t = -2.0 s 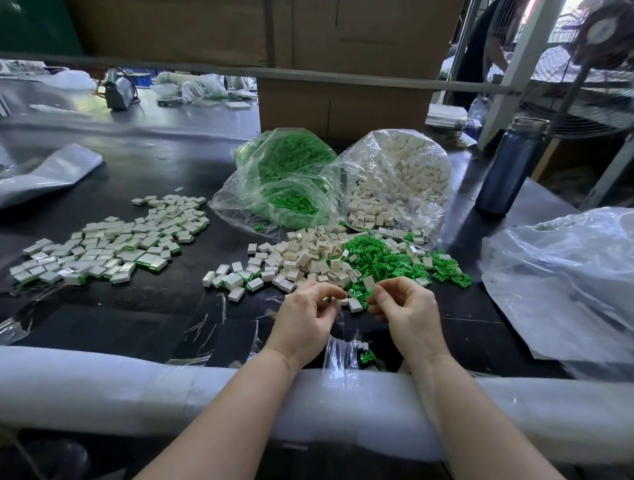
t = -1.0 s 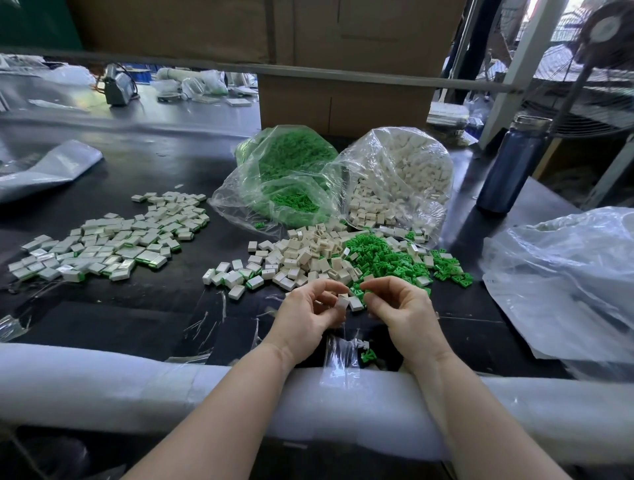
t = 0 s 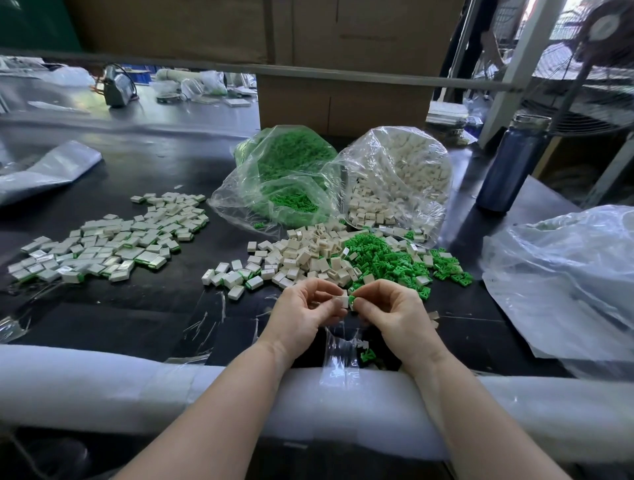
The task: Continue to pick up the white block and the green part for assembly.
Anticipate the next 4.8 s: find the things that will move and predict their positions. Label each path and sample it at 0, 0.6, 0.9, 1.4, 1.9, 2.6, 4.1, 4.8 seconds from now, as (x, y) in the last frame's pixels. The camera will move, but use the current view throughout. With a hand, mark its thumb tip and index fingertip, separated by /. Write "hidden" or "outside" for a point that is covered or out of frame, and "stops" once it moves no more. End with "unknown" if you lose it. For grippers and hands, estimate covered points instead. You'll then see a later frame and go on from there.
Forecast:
left hand: (344, 302)/(344, 294) (345, 305)/(352, 300) (346, 307)/(353, 307) (347, 307)/(354, 305) (344, 298)/(350, 300) (344, 304)/(350, 309) stops

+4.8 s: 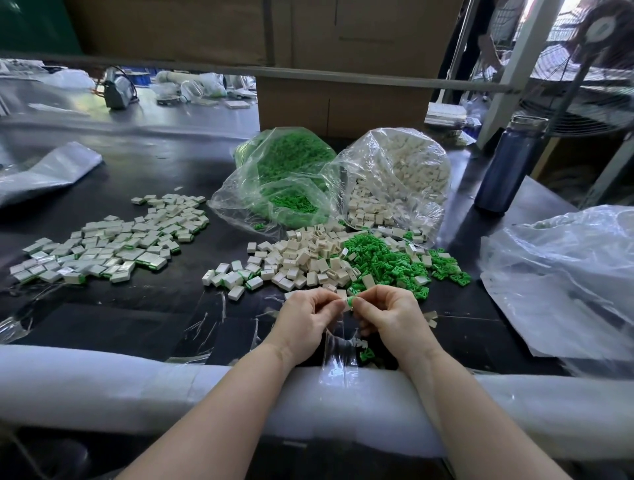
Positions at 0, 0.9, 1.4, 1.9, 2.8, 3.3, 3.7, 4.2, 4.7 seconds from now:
white plastic block: (345, 305) (344, 304) hidden hidden hidden hidden (347, 304) (299, 276) (269, 283)
green plastic insert: (350, 302) (349, 300) hidden hidden hidden hidden (349, 304) (299, 278) hidden
left hand: (344, 301)/(349, 305) (349, 308)/(356, 303) (352, 308)/(356, 302) (357, 313)/(363, 305) (358, 320)/(362, 314) (358, 309)/(360, 306) (355, 308)/(353, 306) (298, 275)/(301, 262) (271, 283)/(243, 266)
right hand: (348, 301)/(348, 305) (343, 305)/(349, 307) (338, 298)/(331, 307) (342, 303)/(333, 313) (343, 308)/(335, 316) (346, 295)/(333, 305) (348, 302)/(351, 304) (360, 291)/(364, 298) (373, 284)/(375, 295)

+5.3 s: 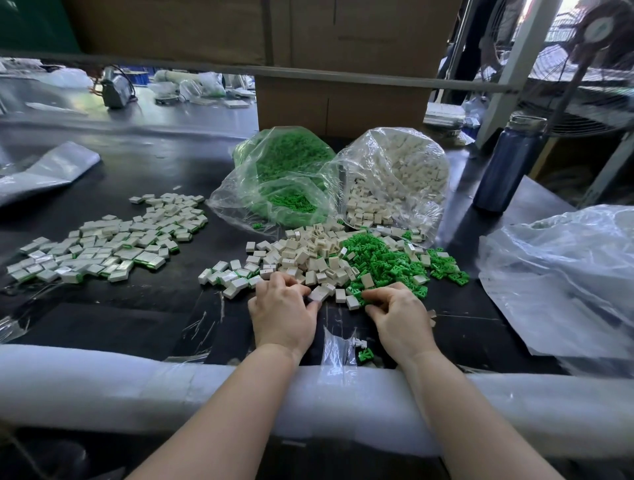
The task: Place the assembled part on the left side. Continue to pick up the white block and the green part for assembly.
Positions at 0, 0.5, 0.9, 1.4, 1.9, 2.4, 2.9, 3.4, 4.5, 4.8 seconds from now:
white plastic block: (318, 294) (325, 302) (329, 299) (336, 300) (344, 305) (342, 305) (346, 309) (348, 316) (343, 305) (344, 309)
green plastic insert: hidden hidden (364, 303) (361, 294) (352, 300) (351, 300) (349, 306) hidden (348, 303) (348, 308)
left hand: (318, 291)/(306, 283) (328, 305)/(327, 294) (335, 301)/(339, 295) (341, 301)/(345, 293) (350, 305)/(347, 300) (348, 305)/(346, 300) (345, 305)/(349, 301) (349, 315)/(351, 314) (344, 304)/(347, 307) (346, 307)/(351, 312)
right hand: (368, 299)/(360, 288) (364, 300)/(362, 296) (366, 302)/(361, 294) (358, 301)/(361, 290) (353, 304)/(357, 300) (350, 305)/(354, 300) (346, 308)/(348, 304) (346, 319)/(354, 311) (347, 302)/(347, 310) (346, 305)/(348, 314)

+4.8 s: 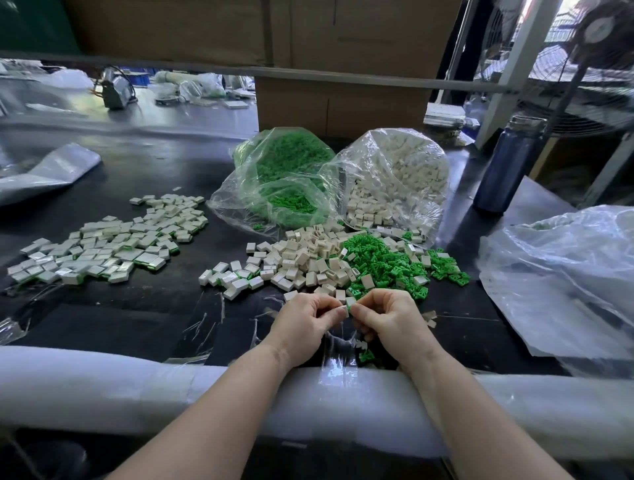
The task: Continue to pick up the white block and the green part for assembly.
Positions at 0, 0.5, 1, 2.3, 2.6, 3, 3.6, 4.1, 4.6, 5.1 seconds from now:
left hand: (346, 309)/(351, 313) (352, 305)/(356, 300) (347, 310)/(354, 302) (357, 323)/(365, 314) (354, 321)/(362, 316) (357, 325)/(365, 316) (356, 325)/(363, 318) (358, 326)/(366, 319) (350, 308)/(350, 304) (343, 303)/(347, 296)
right hand: (346, 306)/(349, 315) (346, 302)/(352, 306) (346, 293)/(341, 296) (341, 305)/(332, 316) (340, 301)/(329, 312) (341, 305)/(332, 318) (341, 305)/(332, 318) (341, 306)/(334, 321) (348, 298)/(343, 294) (341, 308)/(343, 306)

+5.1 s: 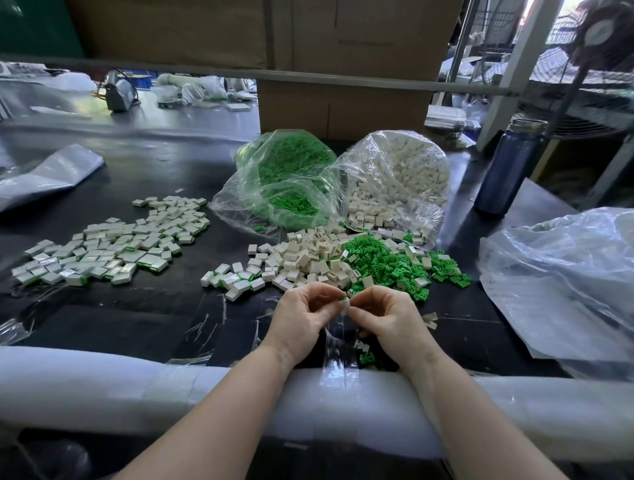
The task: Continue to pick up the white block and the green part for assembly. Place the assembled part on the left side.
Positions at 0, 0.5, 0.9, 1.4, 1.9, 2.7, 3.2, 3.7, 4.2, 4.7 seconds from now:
white plastic block: (345, 305) (349, 308) (349, 309) (352, 311) (353, 305) hidden hidden hidden (244, 294) (244, 294)
green plastic insert: (346, 306) (346, 305) (347, 306) hidden hidden hidden hidden hidden (244, 301) (244, 301)
white plastic block: (292, 298) (292, 298) (292, 298) (292, 298) (292, 298) (292, 298) (292, 298) (296, 297) (317, 305) (338, 300)
left hand: (344, 304)/(348, 297) (353, 313)/(347, 300) (354, 315)/(348, 305) (357, 318)/(349, 310) (348, 304)/(346, 304) (281, 273)/(279, 262) (270, 286)/(249, 269) (290, 290)/(286, 286) (317, 296)/(317, 293) (340, 303)/(343, 293)
right hand: (342, 310)/(344, 307) (351, 306)/(346, 308) (351, 308)/(345, 310) (354, 305)/(345, 307) (356, 300)/(350, 298) (360, 292)/(361, 300) (373, 290)/(374, 298) (379, 299)/(370, 288) (373, 294)/(375, 288) (376, 299)/(373, 291)

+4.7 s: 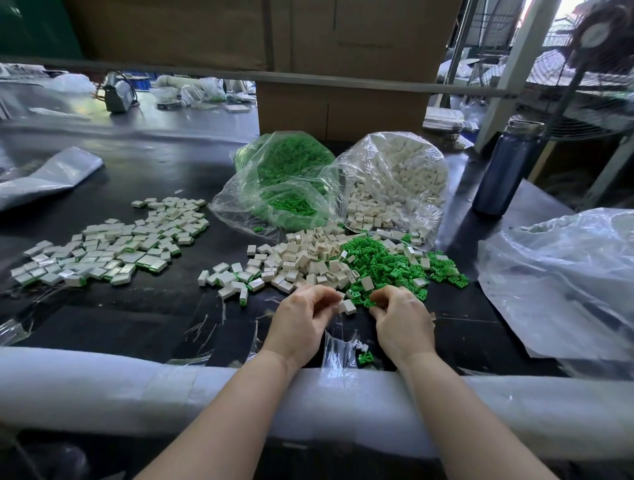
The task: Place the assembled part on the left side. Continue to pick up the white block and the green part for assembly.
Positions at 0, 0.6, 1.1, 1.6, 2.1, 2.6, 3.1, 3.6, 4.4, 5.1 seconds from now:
white plastic block: (337, 300) (342, 305) (346, 310) (345, 315) (346, 322) (347, 325) (349, 328) (346, 307) (344, 315) (346, 306)
green plastic insert: (369, 303) (356, 297) (353, 305) (352, 312) (351, 319) (351, 313) (351, 307) (351, 301) (348, 313) (352, 304)
left hand: (338, 303)/(342, 293) (343, 307)/(346, 298) (347, 309)/(351, 305) (343, 311)/(350, 306) (346, 315)/(350, 310) (347, 319)/(353, 314) (348, 321)/(355, 316) (345, 300)/(349, 301) (344, 308)/(349, 310) (345, 303)/(348, 302)
right hand: (374, 300)/(372, 292) (356, 300)/(357, 294) (348, 308)/(352, 304) (348, 313)/(354, 307) (349, 323)/(354, 316) (351, 327)/(355, 319) (350, 327)/(356, 319) (353, 303)/(349, 302) (345, 314)/(349, 321) (350, 306)/(350, 307)

